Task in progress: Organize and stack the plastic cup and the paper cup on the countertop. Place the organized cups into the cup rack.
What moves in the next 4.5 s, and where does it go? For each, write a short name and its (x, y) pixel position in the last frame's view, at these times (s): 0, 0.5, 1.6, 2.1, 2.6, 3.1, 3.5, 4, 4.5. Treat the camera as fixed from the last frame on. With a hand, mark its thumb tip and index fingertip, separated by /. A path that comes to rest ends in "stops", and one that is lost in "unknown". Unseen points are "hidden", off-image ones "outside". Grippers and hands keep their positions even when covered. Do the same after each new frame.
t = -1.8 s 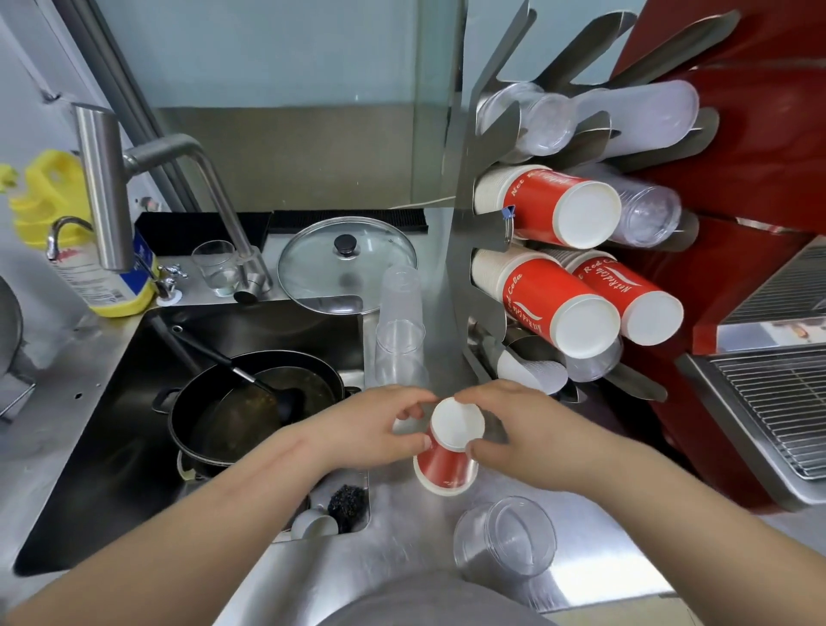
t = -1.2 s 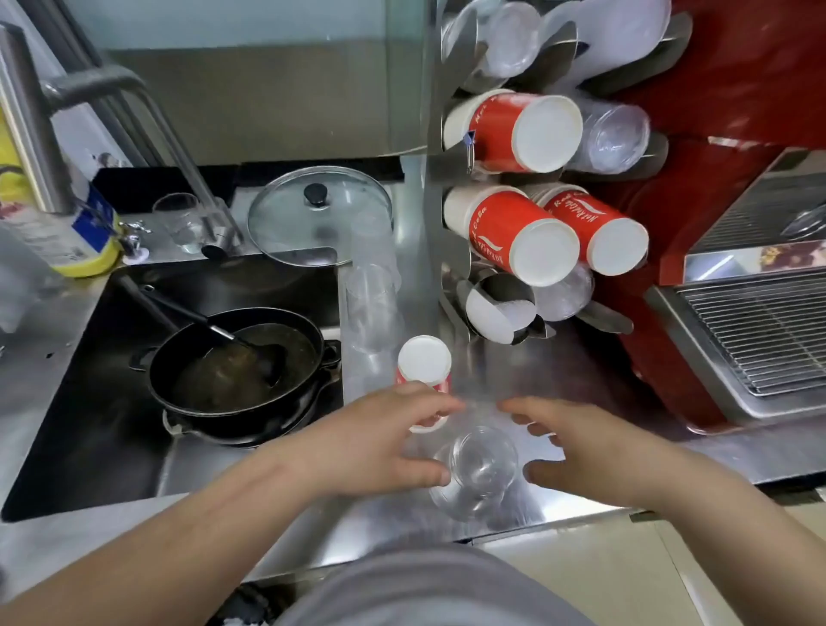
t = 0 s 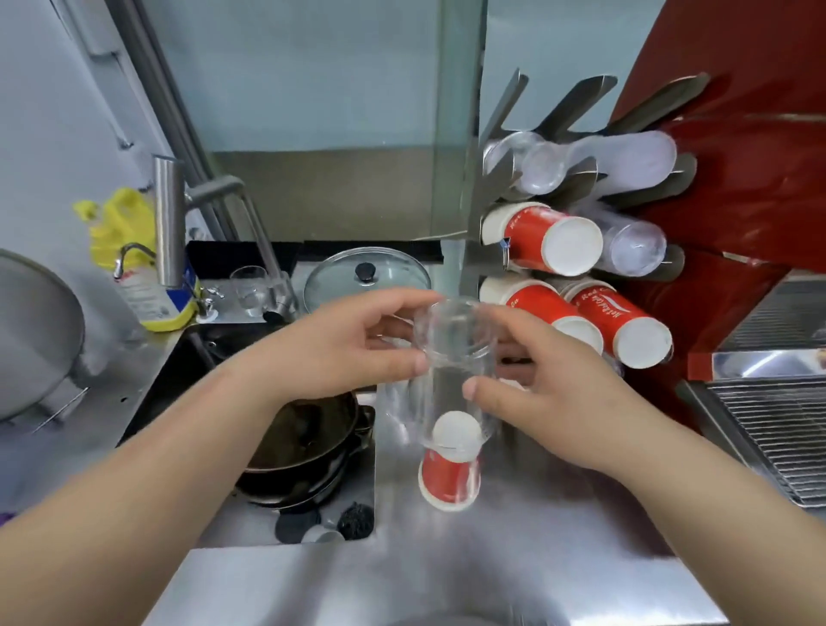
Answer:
clear plastic cup: (454, 368) (403, 316) (408, 374) (401, 387) (400, 360) (449, 253) (677, 137) (787, 172) (699, 231)
second clear plastic cup: (403, 403) (403, 403) (402, 377) (396, 390) (390, 359) (426, 246) (712, 89) outside (729, 211)
left hand: (434, 367)/(451, 298) (387, 319)/(396, 268) (397, 377)/(405, 340) (382, 416)/(388, 381) (380, 395)/(378, 350) (403, 290)/(411, 216) (575, 188)/(585, 74) (693, 207)/(735, 113) (655, 249)/(675, 187)
right hand: (463, 385)/(457, 313) (408, 327)/(418, 266) (419, 378)/(415, 335) (396, 381)/(393, 334) (400, 362)/(402, 304) (455, 291)/(479, 183) (680, 199)/outside (799, 224)/outside (699, 262)/(786, 174)

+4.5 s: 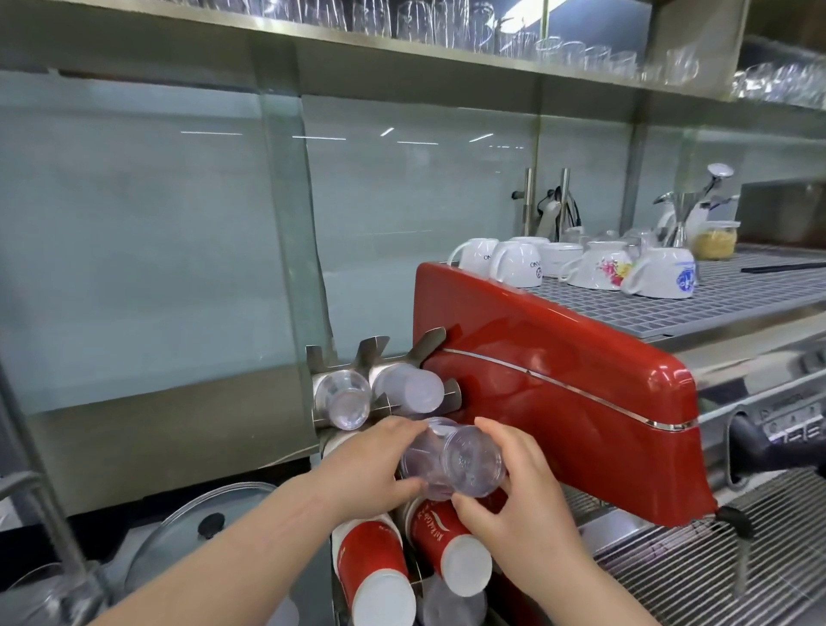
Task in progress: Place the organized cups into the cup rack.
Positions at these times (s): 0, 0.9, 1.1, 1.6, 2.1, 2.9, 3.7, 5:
clear plastic cup: (454, 459) (439, 444) (439, 447) (427, 445) (426, 448) (426, 460) stops
left hand: (433, 479)/(436, 419) (429, 461)/(443, 410) (425, 460)/(441, 419) (417, 450)/(419, 443) (417, 454)/(418, 451) (351, 459)/(362, 455) outside outside
right hand: (453, 496)/(469, 426) (433, 470)/(452, 405) (434, 469)/(451, 405) (425, 466)/(436, 410) (424, 472)/(437, 406) (432, 469)/(426, 449) outside outside

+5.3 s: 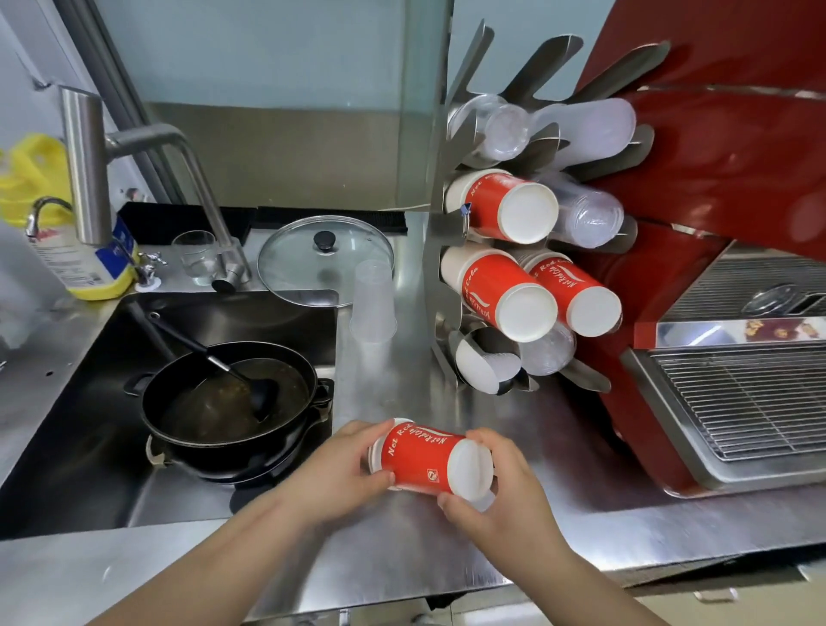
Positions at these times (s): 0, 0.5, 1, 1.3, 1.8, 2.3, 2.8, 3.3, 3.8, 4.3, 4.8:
red paper cup: (430, 459) (477, 361) (606, 326) (576, 330) (536, 307) (525, 305) (511, 302) (510, 305) (515, 304) (512, 290) (512, 290)
left hand: (394, 481)/(399, 420) (423, 407)/(420, 319) (530, 365)/(543, 270) (535, 358)/(534, 271) (503, 335)/(520, 264) (496, 328)/(514, 261) (489, 319)/(503, 255) (484, 320)/(497, 257) (493, 338)/(501, 254) (417, 289)/(431, 239) (313, 263)/(312, 227)
right hand: (440, 497)/(459, 445) (487, 405)/(529, 303) (621, 373)/(694, 262) (572, 373)/(626, 290) (524, 341)/(567, 271) (515, 336)/(551, 272) (499, 335)/(529, 273) (502, 332)/(529, 269) (513, 345)/(517, 273) (480, 288)/(462, 254) (366, 256)/(367, 238)

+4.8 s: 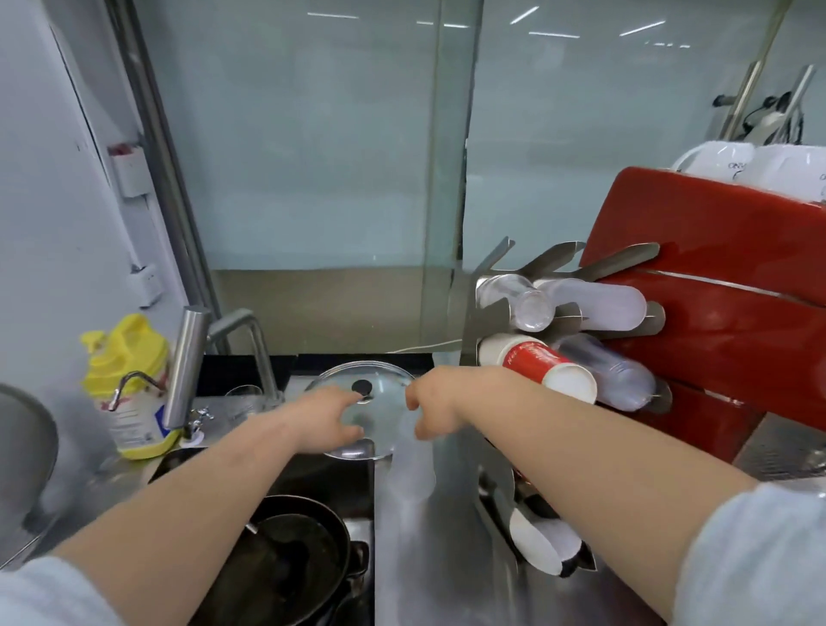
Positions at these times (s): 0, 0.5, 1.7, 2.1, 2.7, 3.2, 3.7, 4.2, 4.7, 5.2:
tall frosted plastic cup: (412, 462) (408, 451) (403, 482) (446, 429) (656, 255) (698, 255) (661, 277) (660, 309) (629, 305) (632, 304)
left hand: (363, 429)/(361, 391) (403, 456)/(399, 433) (406, 511)/(418, 469) (448, 455)/(445, 398) (634, 292)/(650, 214) (682, 283)/(698, 222) (652, 305)/(666, 249) (640, 334)/(667, 273) (612, 331)/(631, 269) (615, 336)/(632, 268)
right hand: (417, 427)/(415, 405) (416, 445)/(417, 405) (394, 492)/(404, 436) (426, 429)/(455, 348) (648, 262)/(686, 168) (694, 262)/(737, 187) (650, 300)/(690, 236) (646, 340)/(679, 287) (623, 332)/(651, 277) (631, 335)/(657, 277)

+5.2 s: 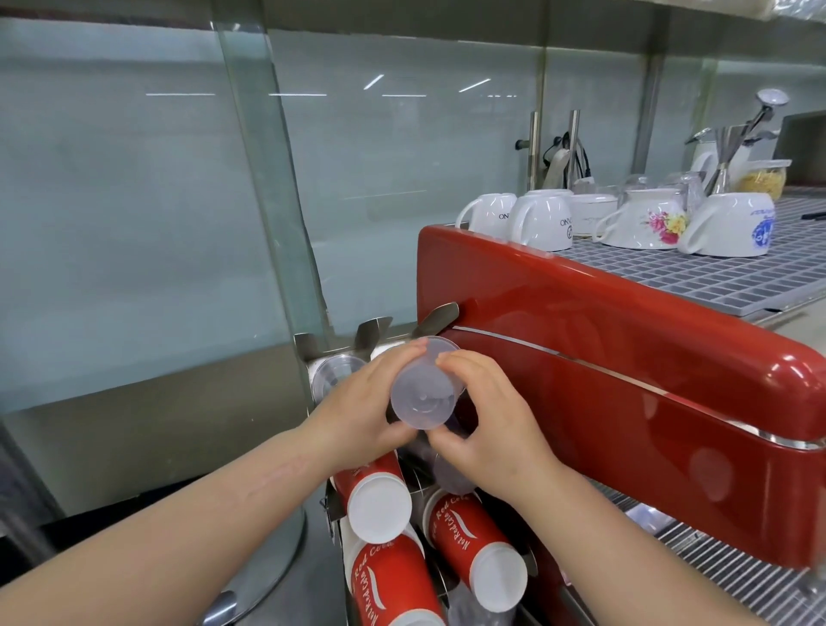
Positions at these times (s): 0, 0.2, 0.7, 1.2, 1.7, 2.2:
tall frosted plastic cup: (426, 386) (420, 379) (442, 375) (427, 371) (426, 373) (414, 375)
left hand: (426, 418)/(424, 342) (422, 410)/(419, 339) (438, 396)/(442, 333) (421, 390)/(427, 335) (422, 392)/(426, 339) (402, 404)/(411, 343)
right hand: (432, 421)/(435, 356) (430, 411)/(423, 346) (443, 404)/(455, 346) (436, 393)/(439, 337) (430, 397)/(437, 340) (438, 382)/(435, 361)

